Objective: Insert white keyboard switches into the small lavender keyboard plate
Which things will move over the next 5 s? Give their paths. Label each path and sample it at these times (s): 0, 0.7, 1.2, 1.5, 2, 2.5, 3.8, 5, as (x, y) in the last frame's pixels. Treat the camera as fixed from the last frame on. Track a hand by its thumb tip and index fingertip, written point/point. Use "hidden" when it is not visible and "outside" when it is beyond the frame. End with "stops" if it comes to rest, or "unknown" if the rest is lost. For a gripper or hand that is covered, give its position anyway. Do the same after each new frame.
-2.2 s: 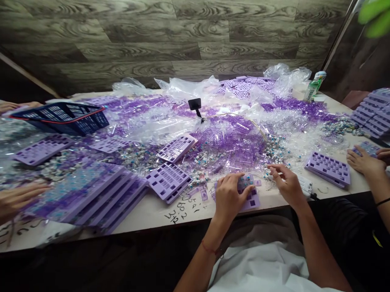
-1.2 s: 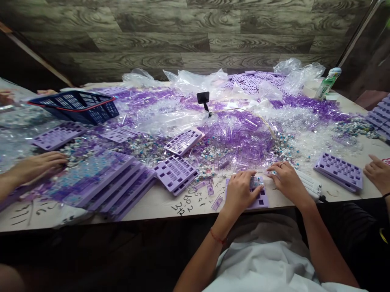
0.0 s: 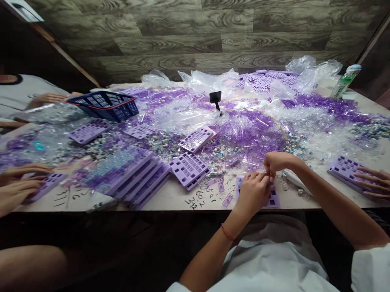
small lavender keyboard plate: (258, 193) (259, 196) (259, 191) (259, 191) (259, 191) (263, 192) (265, 189) (265, 189)
left hand: (271, 187)/(270, 183) (273, 188)/(274, 183) (263, 184)/(269, 180) (226, 199)/(227, 195) (225, 190)/(225, 188) (218, 178)/(223, 175) (246, 195)/(249, 190) (249, 192)/(250, 188)
right hand: (271, 182)/(269, 176) (274, 176)/(269, 178) (271, 188)/(265, 177) (267, 195)/(266, 179) (246, 202)/(247, 179) (252, 198)/(253, 184) (253, 201)/(246, 195) (253, 207)/(247, 203)

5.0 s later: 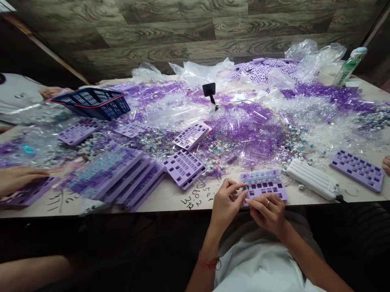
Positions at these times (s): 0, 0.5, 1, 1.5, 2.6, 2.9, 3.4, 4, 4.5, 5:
right hand: (252, 205)/(245, 202) (252, 206)/(246, 202) (252, 205)/(246, 202) (251, 205)/(246, 202) (291, 152)/(286, 150) (285, 155)/(281, 152) (279, 147)/(279, 145) (259, 132)/(255, 129) (272, 123)/(269, 121) (266, 130)/(263, 124)

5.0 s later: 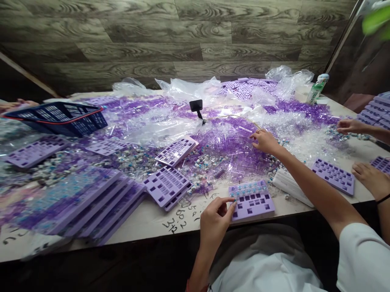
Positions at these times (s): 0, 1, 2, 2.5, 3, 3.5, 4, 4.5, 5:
right hand: (253, 144)/(250, 138) (245, 193)/(242, 190) (242, 198)/(239, 194) (240, 200)/(237, 197) (239, 201)/(237, 199) (240, 199)/(237, 201) (240, 199)/(235, 202) (240, 196)/(235, 195) (241, 197)/(236, 196)

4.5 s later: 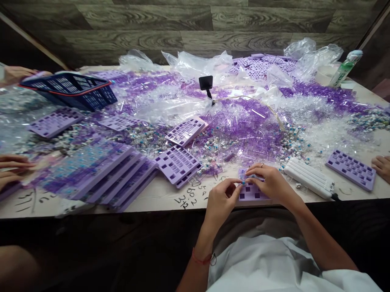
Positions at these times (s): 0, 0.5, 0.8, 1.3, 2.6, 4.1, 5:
left hand: (242, 186)/(242, 185) (242, 186)/(242, 183) (242, 185)/(242, 182) (242, 185)/(242, 183) (241, 184)/(240, 172) (243, 185)/(243, 184) (246, 190)/(237, 186)
right hand: (248, 179)/(244, 178) (249, 181)/(244, 179) (249, 180)/(244, 179) (249, 182)/(244, 180) (255, 178)/(252, 176) (254, 180)/(252, 178) (254, 178)/(251, 174)

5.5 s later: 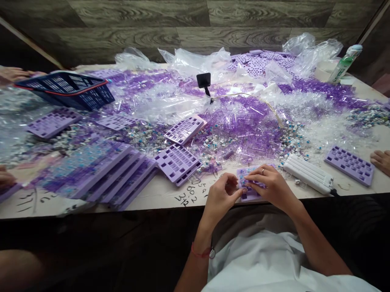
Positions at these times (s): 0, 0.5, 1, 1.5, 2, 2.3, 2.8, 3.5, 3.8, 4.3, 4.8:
left hand: (245, 189)/(237, 185) (242, 186)/(238, 183) (241, 185)/(240, 182) (235, 185)/(239, 189) (236, 185)/(240, 193) (239, 186)/(243, 192) (241, 190)/(246, 187) (239, 191)/(242, 183) (240, 194)/(244, 181) (241, 196)/(245, 183) (227, 164)/(226, 159)
right hand: (248, 183)/(243, 181) (247, 182)/(241, 182) (246, 183)/(242, 184) (246, 183)/(243, 184) (246, 184)/(243, 184) (246, 184)/(242, 183) (247, 187)/(242, 184) (251, 185)/(243, 186) (264, 172)/(256, 169) (261, 178)/(254, 175) (262, 178)/(254, 174)

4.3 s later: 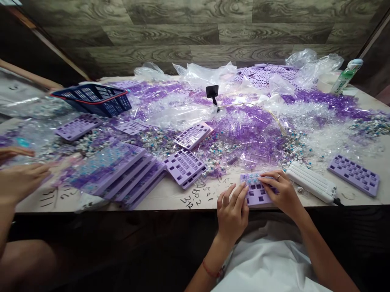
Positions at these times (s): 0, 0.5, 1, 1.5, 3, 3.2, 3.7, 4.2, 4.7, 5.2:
left hand: (244, 201)/(249, 188) (232, 169)/(231, 164) (227, 166)/(231, 157) (230, 160)/(233, 155) (233, 165)/(235, 160) (232, 162)/(233, 157) (227, 159)/(230, 155) (228, 161)/(232, 154) (228, 166)/(235, 159) (232, 165)/(234, 163)

